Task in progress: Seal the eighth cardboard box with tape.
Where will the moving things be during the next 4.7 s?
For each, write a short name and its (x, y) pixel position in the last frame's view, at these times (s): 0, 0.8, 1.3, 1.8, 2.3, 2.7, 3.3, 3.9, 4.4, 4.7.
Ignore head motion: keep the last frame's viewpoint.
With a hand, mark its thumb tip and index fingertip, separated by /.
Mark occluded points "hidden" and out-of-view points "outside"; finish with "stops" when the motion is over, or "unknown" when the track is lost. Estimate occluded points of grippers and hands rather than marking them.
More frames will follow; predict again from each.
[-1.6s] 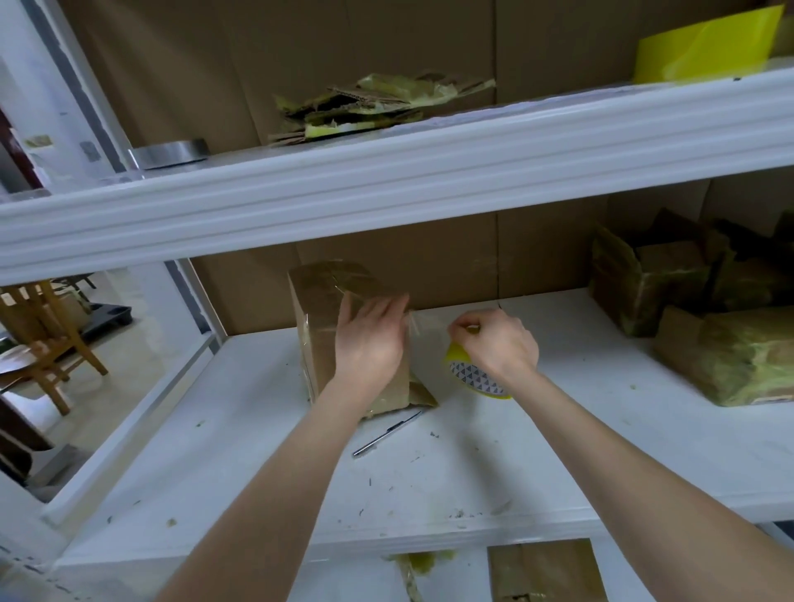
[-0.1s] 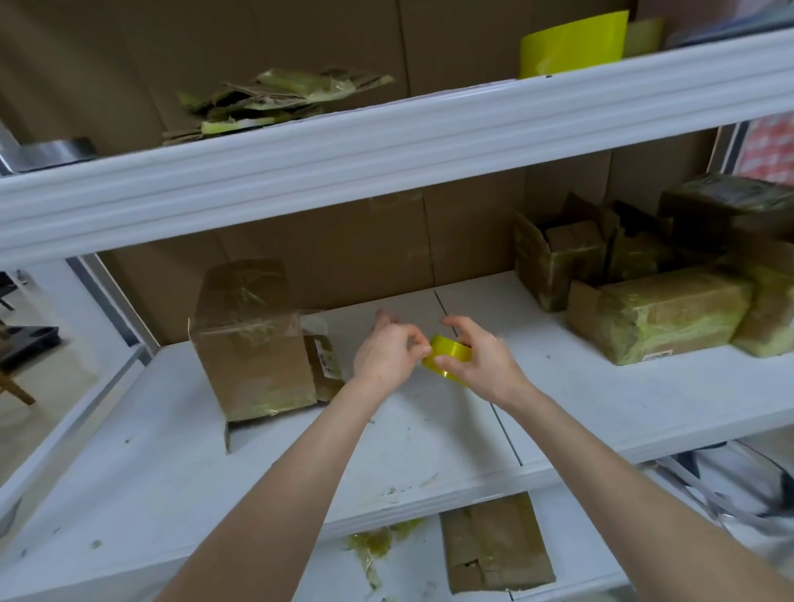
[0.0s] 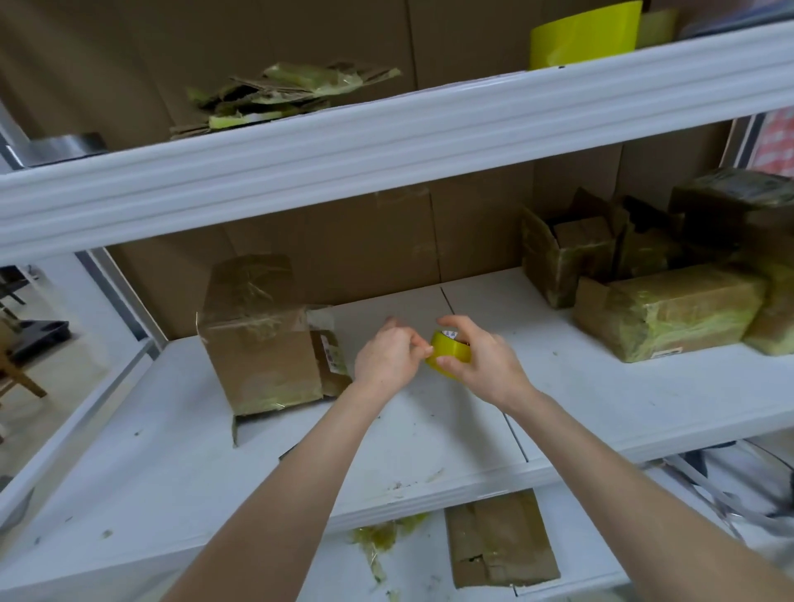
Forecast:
small brown cardboard box: (263, 338) (263, 338) (263, 324) (245, 345) (267, 357) (266, 355) (273, 352) (272, 349) stops
yellow tape roll: (450, 350) (463, 393) stops
left hand: (430, 344)/(425, 348) (238, 342)/(256, 324) (229, 316)/(210, 293) (207, 318)/(186, 317) (207, 343)/(220, 343) (218, 345)/(213, 331) (209, 354)/(218, 336) (218, 360)/(219, 336) (216, 361)/(221, 338) (222, 357)/(230, 346)
right hand: (437, 356)/(440, 321) (360, 330)/(362, 324) (288, 299)/(313, 282) (261, 324)/(288, 297) (293, 336)/(304, 323) (280, 329)/(294, 315) (316, 348)/(309, 337) (302, 348)/(317, 324) (305, 355)/(306, 347) (303, 354)/(318, 350)

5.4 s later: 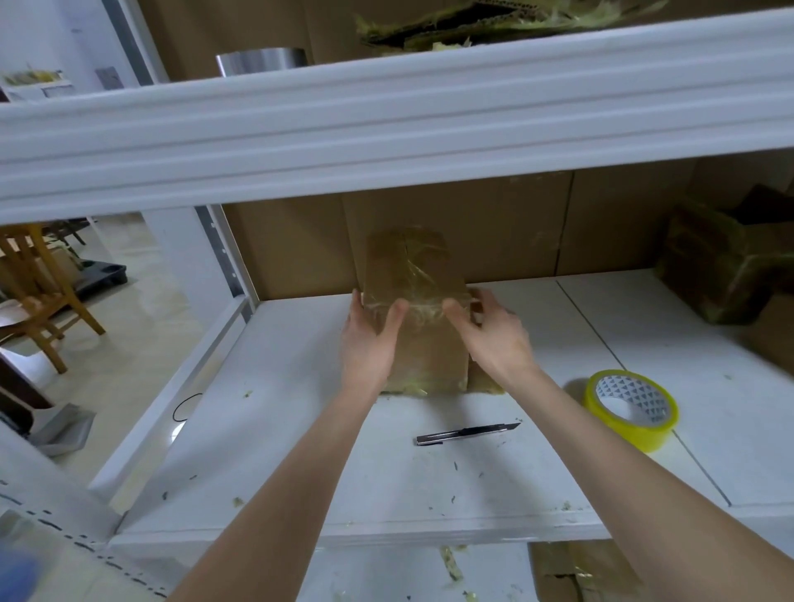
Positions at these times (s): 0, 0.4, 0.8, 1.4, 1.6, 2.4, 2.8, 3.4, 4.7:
small brown cardboard box: (418, 313) (416, 319) (410, 309) (410, 309) (410, 309) (406, 321) (427, 347) (402, 346) (451, 351)
slim metal utility knife: (466, 433) (466, 433) (466, 433) (373, 427) (267, 437) (262, 446) stops
left hand: (404, 296)/(360, 287) (385, 308)/(368, 304) (387, 375)/(375, 372) (353, 424)/(348, 425) (258, 440)/(255, 437) (343, 284)/(354, 286) (438, 337)/(418, 289) (405, 339)/(375, 291) (469, 341)/(440, 301)
right hand: (445, 299)/(469, 290) (448, 311)/(462, 304) (475, 354)/(468, 332) (511, 341)/(505, 328) (484, 339)/(478, 332) (411, 313)/(409, 306) (483, 265)/(502, 246) (485, 258)/(502, 250) (469, 346)/(486, 316)

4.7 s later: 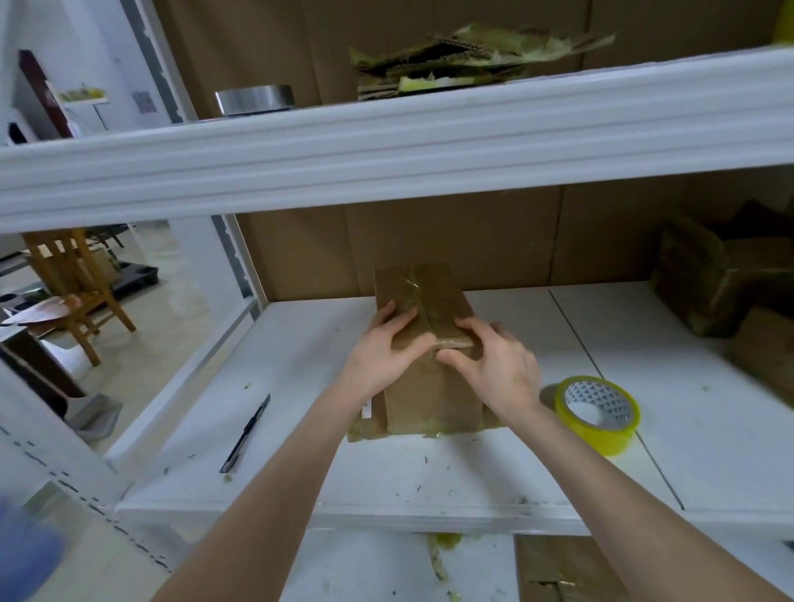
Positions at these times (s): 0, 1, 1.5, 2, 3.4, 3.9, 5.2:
small brown cardboard box: (427, 351) (438, 347) (442, 348) (443, 344) (443, 344) (443, 344) (439, 333)
yellow tape roll: (597, 415) (597, 415) (563, 356) (525, 304) (534, 333) (522, 335) (541, 344)
left hand: (436, 341)/(416, 305) (454, 339)/(456, 316) (459, 346)/(456, 313) (494, 281)/(495, 286) (359, 313)/(364, 316) (377, 320)/(380, 328) (438, 348)/(451, 317)
right hand: (436, 345)/(457, 320) (518, 352)/(527, 338) (559, 360)/(560, 350) (508, 299)/(515, 295) (517, 309)/(534, 308) (507, 313)/(526, 322) (527, 326)/(538, 323)

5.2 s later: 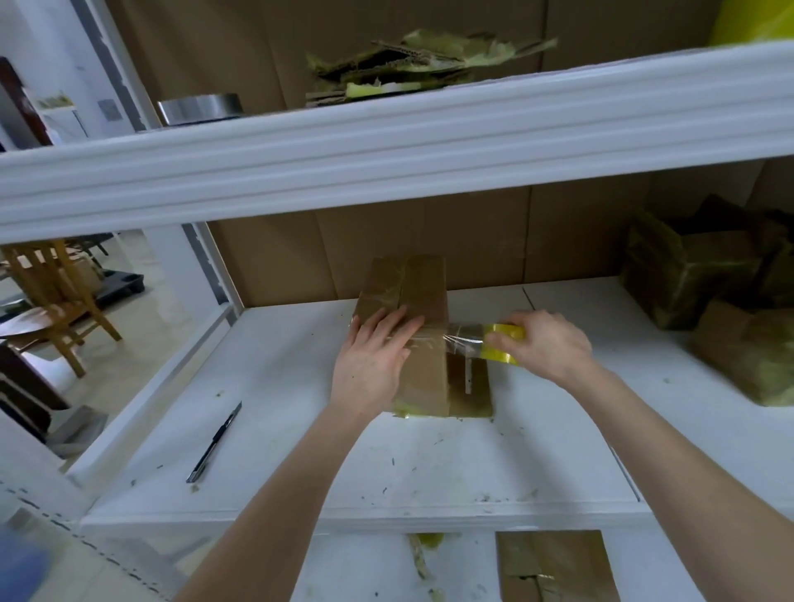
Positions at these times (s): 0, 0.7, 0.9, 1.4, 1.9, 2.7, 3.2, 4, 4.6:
yellow tape roll: (502, 344) (485, 364) (487, 368) (483, 383) (475, 391) (513, 368) (509, 370) (520, 370) (531, 386)
slim metal utility knife: (215, 443) (215, 443) (212, 426) (438, 319) (469, 314) (471, 313) (496, 341) (489, 373) (485, 391)
left hand: (402, 351)/(413, 320) (248, 421)/(232, 405) (211, 454)/(220, 449) (418, 331)/(414, 323) (434, 327)/(426, 324) (432, 322)/(428, 317) (439, 366)/(456, 327) (442, 360)/(451, 344) (445, 396)/(463, 376)
right hand: (486, 326)/(500, 323) (457, 341)/(476, 336) (457, 343)/(476, 342) (470, 361)/(474, 343) (464, 371)/(470, 363) (499, 328)/(500, 330) (510, 327)/(506, 333) (493, 333)/(491, 342) (531, 335)/(530, 340)

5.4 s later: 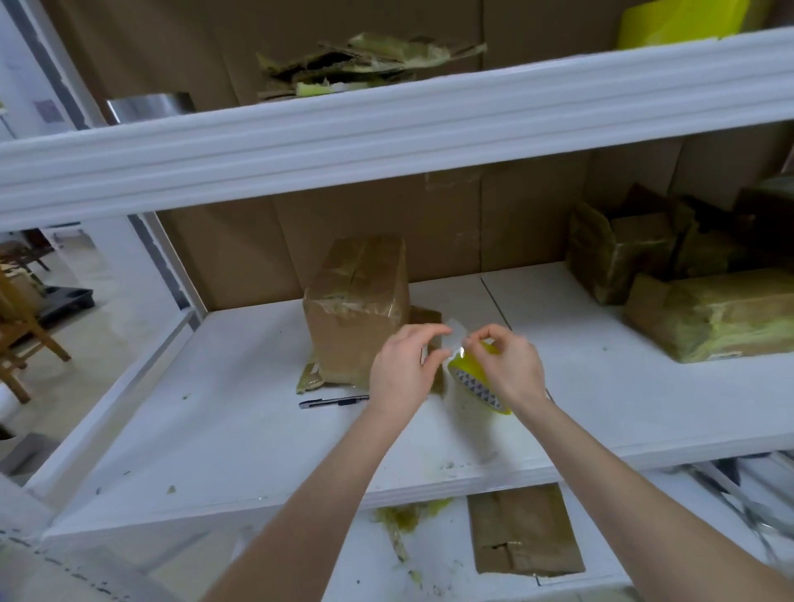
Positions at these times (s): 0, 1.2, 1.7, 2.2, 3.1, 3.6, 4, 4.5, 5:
small brown cardboard box: (357, 313) (357, 313) (357, 313) (357, 313) (369, 330) stops
yellow tape roll: (480, 379) (482, 365) (501, 377) stops
slim metal utility knife: (335, 401) (366, 396) (344, 418) (205, 417) (204, 436) stops
left hand: (448, 350)/(450, 331) (350, 380)/(355, 376) (322, 418)/(331, 416) (200, 437)/(203, 438) (327, 303)/(317, 293) (312, 317)/(315, 324) (360, 334)/(310, 306) (314, 337)/(308, 312) (319, 344)/(315, 313)
right hand: (466, 337)/(468, 344) (479, 353)/(468, 336) (443, 346)/(446, 330) (415, 339)/(419, 331) (387, 298)/(406, 296) (403, 304)/(405, 325) (377, 330)/(404, 322) (417, 337)/(409, 326) (401, 337)/(416, 312)

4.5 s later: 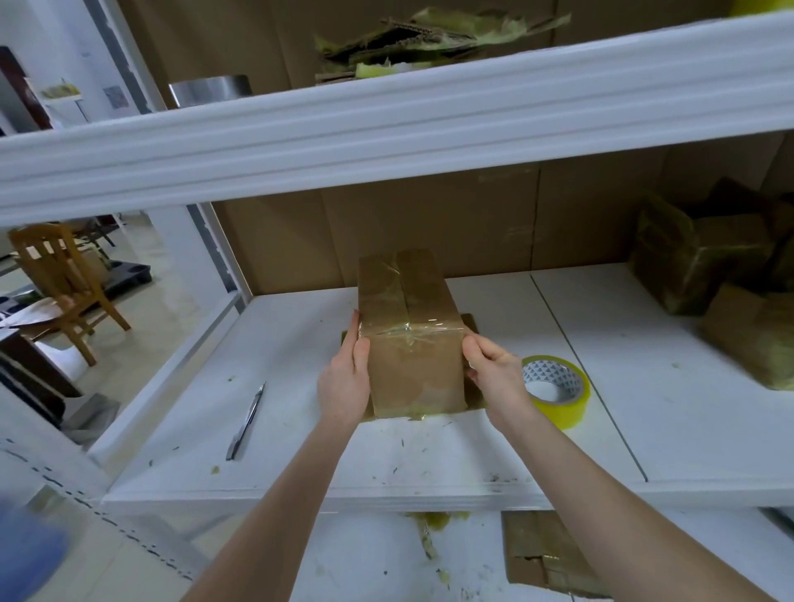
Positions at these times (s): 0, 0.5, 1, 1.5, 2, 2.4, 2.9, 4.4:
small brown cardboard box: (411, 335) (412, 333) (409, 332) (412, 334) (412, 332) (410, 329) (404, 319) (400, 314)
yellow tape roll: (552, 391) (552, 391) (552, 391) (552, 391) (552, 391) (552, 391) (552, 391) (538, 365)
left hand: (358, 334)/(352, 307) (362, 341)/(359, 309) (354, 336)/(362, 339) (361, 336)/(362, 333) (386, 329)/(366, 327) (410, 325)/(361, 328) (351, 307)/(357, 324) (411, 346)/(420, 297)
right hand: (465, 341)/(456, 328) (448, 340)/(465, 313) (459, 334)/(453, 330) (457, 345)/(461, 334) (455, 349)/(463, 348) (418, 319)/(457, 308) (432, 296)/(447, 316) (537, 364)/(541, 356)

